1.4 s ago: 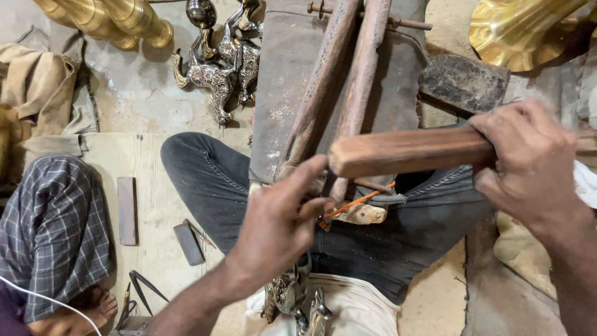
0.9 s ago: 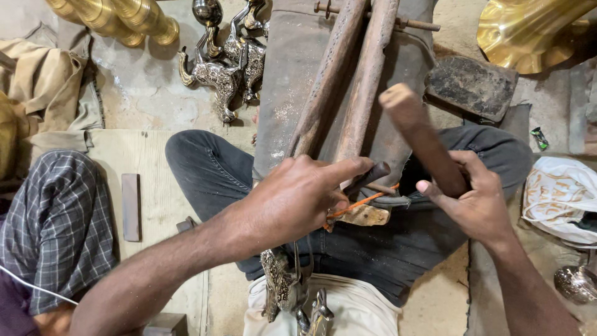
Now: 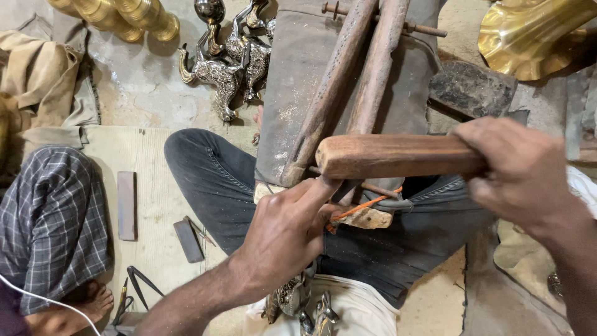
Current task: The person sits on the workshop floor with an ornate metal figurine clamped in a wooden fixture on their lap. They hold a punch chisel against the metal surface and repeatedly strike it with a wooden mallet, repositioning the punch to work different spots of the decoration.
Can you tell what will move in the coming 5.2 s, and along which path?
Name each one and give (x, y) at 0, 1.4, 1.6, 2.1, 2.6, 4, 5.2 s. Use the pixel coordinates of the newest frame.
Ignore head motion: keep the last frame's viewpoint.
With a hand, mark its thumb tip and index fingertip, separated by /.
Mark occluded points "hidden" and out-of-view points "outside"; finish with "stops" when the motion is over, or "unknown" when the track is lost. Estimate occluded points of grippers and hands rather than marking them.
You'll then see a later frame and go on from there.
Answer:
wooden mallet stick: (424, 156) (439, 138) (509, 119) (499, 86) (441, 85) (426, 123) (431, 93)
dark metal punch chisel: (340, 191) (364, 181) (369, 184) (349, 176) (318, 188) (326, 167) (323, 171)
left hand: (309, 221)/(341, 164) (320, 197)/(370, 169) (339, 205)/(375, 166) (307, 201)/(345, 159) (312, 208)/(317, 170) (314, 195)/(337, 154) (304, 199)/(321, 152)
right hand: (473, 159)/(459, 131) (456, 168)/(465, 142) (448, 168)/(470, 151) (450, 149)/(471, 123) (459, 136)/(459, 94) (461, 152)/(448, 115) (463, 132)/(456, 105)

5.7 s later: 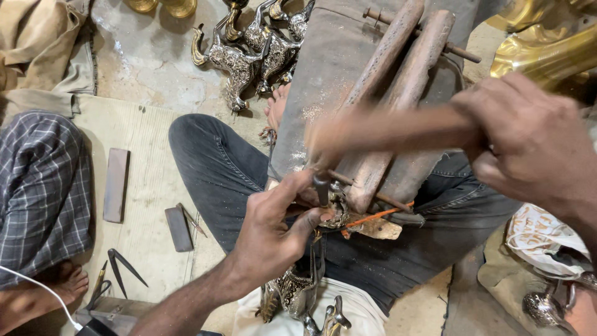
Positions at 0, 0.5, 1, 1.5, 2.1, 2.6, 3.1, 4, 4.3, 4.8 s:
wooden mallet stick: (420, 129) (414, 119) (421, 127) (532, 112) (429, 117) (404, 101) (424, 53) (478, 129) (502, 64) (416, 43)
dark metal punch chisel: (323, 190) (319, 176) (330, 175) (369, 193) (336, 175) (307, 167) (320, 162) (362, 180) (348, 162) (314, 158)
left hand: (317, 211)/(322, 171) (320, 198)/(319, 173) (332, 200)/(329, 154) (335, 204)/(388, 184) (332, 199)/(344, 158) (320, 192)/(308, 156) (326, 193)/(315, 145) (343, 202)/(378, 153) (341, 198)/(354, 140) (324, 192)/(319, 144)
right hand: (477, 137)/(466, 100) (483, 129)/(459, 86) (485, 140)/(467, 103) (457, 145)/(483, 119) (478, 131)/(455, 90) (458, 104)/(433, 60) (477, 111)/(447, 63) (500, 125)/(520, 101) (492, 119)/(514, 95) (481, 82)/(446, 50)

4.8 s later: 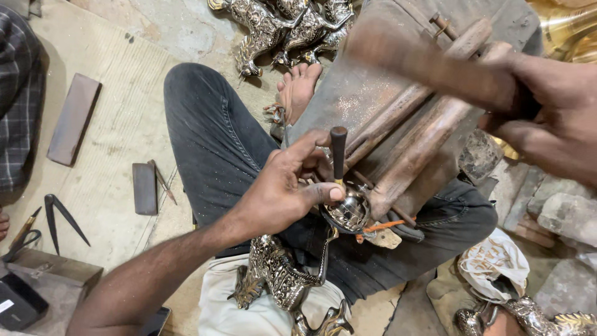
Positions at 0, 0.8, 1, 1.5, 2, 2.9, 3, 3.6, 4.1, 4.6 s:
wooden mallet stick: (452, 75) (478, 46) (493, 64) (550, 76) (491, 81) (453, 94) (468, 67) (514, 54) (490, 48) (459, 45)
dark metal punch chisel: (339, 157) (355, 148) (363, 151) (383, 164) (364, 150) (351, 140) (353, 140) (378, 148) (366, 141) (355, 137)
left hand: (343, 192)/(345, 144) (354, 186)/(360, 139) (358, 191)/(367, 138) (364, 198)/(393, 139) (358, 190)/(370, 131) (355, 176)/(356, 125) (355, 177)/(358, 125) (367, 185)/(396, 136) (358, 177)/(371, 123) (356, 176)/(365, 129)
right hand: (497, 127)/(475, 90) (499, 130)/(495, 90) (505, 143)/(512, 99) (511, 153)/(546, 128) (508, 140)/(510, 87) (518, 118)/(485, 74) (519, 110)/(497, 67) (505, 134)/(521, 92) (518, 125)/(515, 65) (510, 112)/(498, 67)

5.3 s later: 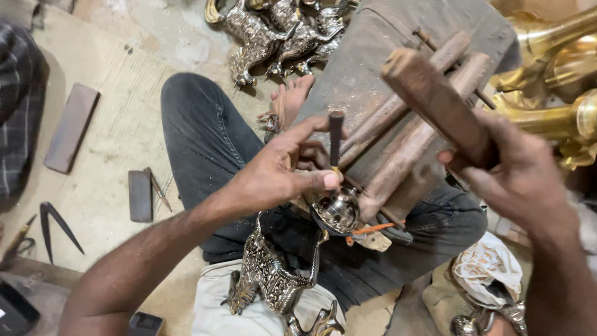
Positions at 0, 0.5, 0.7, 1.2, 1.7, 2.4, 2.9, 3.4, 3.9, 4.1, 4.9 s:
wooden mallet stick: (443, 110) (417, 198) (418, 202) (406, 197) (408, 196) (412, 203) (417, 201) (470, 199) (489, 205) (453, 205) (423, 207)
dark metal punch chisel: (335, 145) (403, 207) (400, 207) (390, 205) (385, 203) (390, 205) (394, 206) stops
left hand: (334, 181)/(341, 136) (372, 226)/(406, 199) (372, 225)/(399, 196) (366, 222)/(399, 191) (355, 217)/(398, 184) (359, 221)/(399, 187) (365, 223)/(410, 189) (359, 222)/(403, 190) (366, 224)/(410, 189) (365, 224)/(408, 189) (374, 227)/(416, 191)
right hand: (447, 161)/(460, 121) (390, 234)/(407, 224) (388, 237)/(407, 230) (393, 229)/(409, 223) (414, 237)/(415, 219) (419, 244)/(418, 225) (411, 229)/(422, 218) (429, 222)/(441, 218) (433, 224)/(448, 217) (426, 229)/(439, 225) (424, 243)/(431, 225)

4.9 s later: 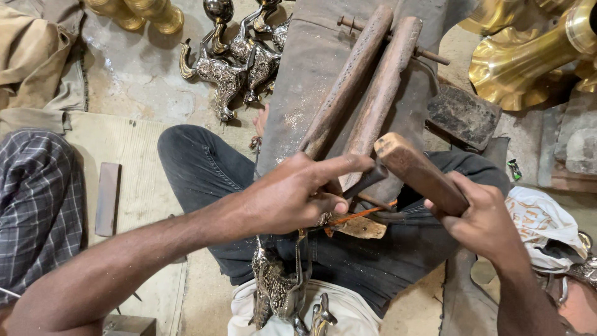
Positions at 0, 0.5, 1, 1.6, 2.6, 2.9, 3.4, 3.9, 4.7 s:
wooden mallet stick: (423, 175) (434, 156) (432, 156) (507, 129) (426, 176) (423, 172) (501, 153) (512, 161) (411, 164)
dark metal punch chisel: (364, 182) (356, 180) (357, 181) (357, 184) (345, 188) (353, 196) (353, 195) (349, 193) (329, 186)
left hand: (349, 205)/(377, 159) (342, 206)/(367, 157) (340, 207)/(366, 160) (340, 209)/(369, 161) (326, 203)/(356, 172) (318, 205)/(364, 180) (310, 204)/(359, 183) (309, 203)/(358, 179) (309, 198)/(342, 161)
right hand: (434, 211)/(437, 190) (448, 181)/(449, 151) (448, 172)/(455, 153) (438, 176)/(462, 155) (434, 199)/(442, 167) (427, 195)/(439, 165) (440, 192)/(467, 176) (450, 186)/(481, 163) (453, 189)/(436, 151)

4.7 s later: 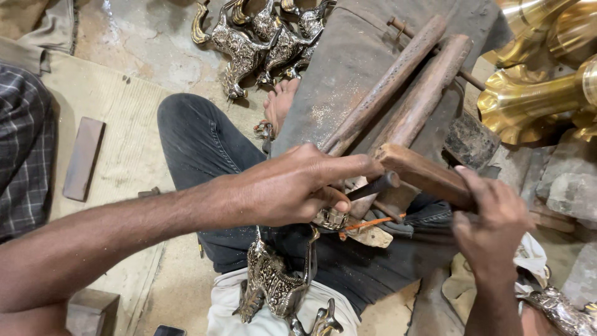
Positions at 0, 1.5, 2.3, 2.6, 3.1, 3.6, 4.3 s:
wooden mallet stick: (431, 177) (464, 173) (484, 141) (549, 102) (459, 159) (436, 138) (525, 86)
dark metal punch chisel: (371, 188) (360, 185) (352, 181) (347, 180) (347, 182) (334, 172) (330, 175)
left hand: (344, 196)/(393, 164) (337, 194)/(372, 173) (332, 200)/(363, 160) (332, 203)/(362, 158) (325, 207)/(358, 162) (317, 197)/(343, 152) (313, 200)/(341, 157)
right hand: (466, 208)/(462, 169) (481, 181)/(497, 156) (487, 161)/(513, 143) (489, 161)/(528, 132) (501, 176)/(503, 141) (482, 161)/(496, 119) (484, 167)/(519, 129)

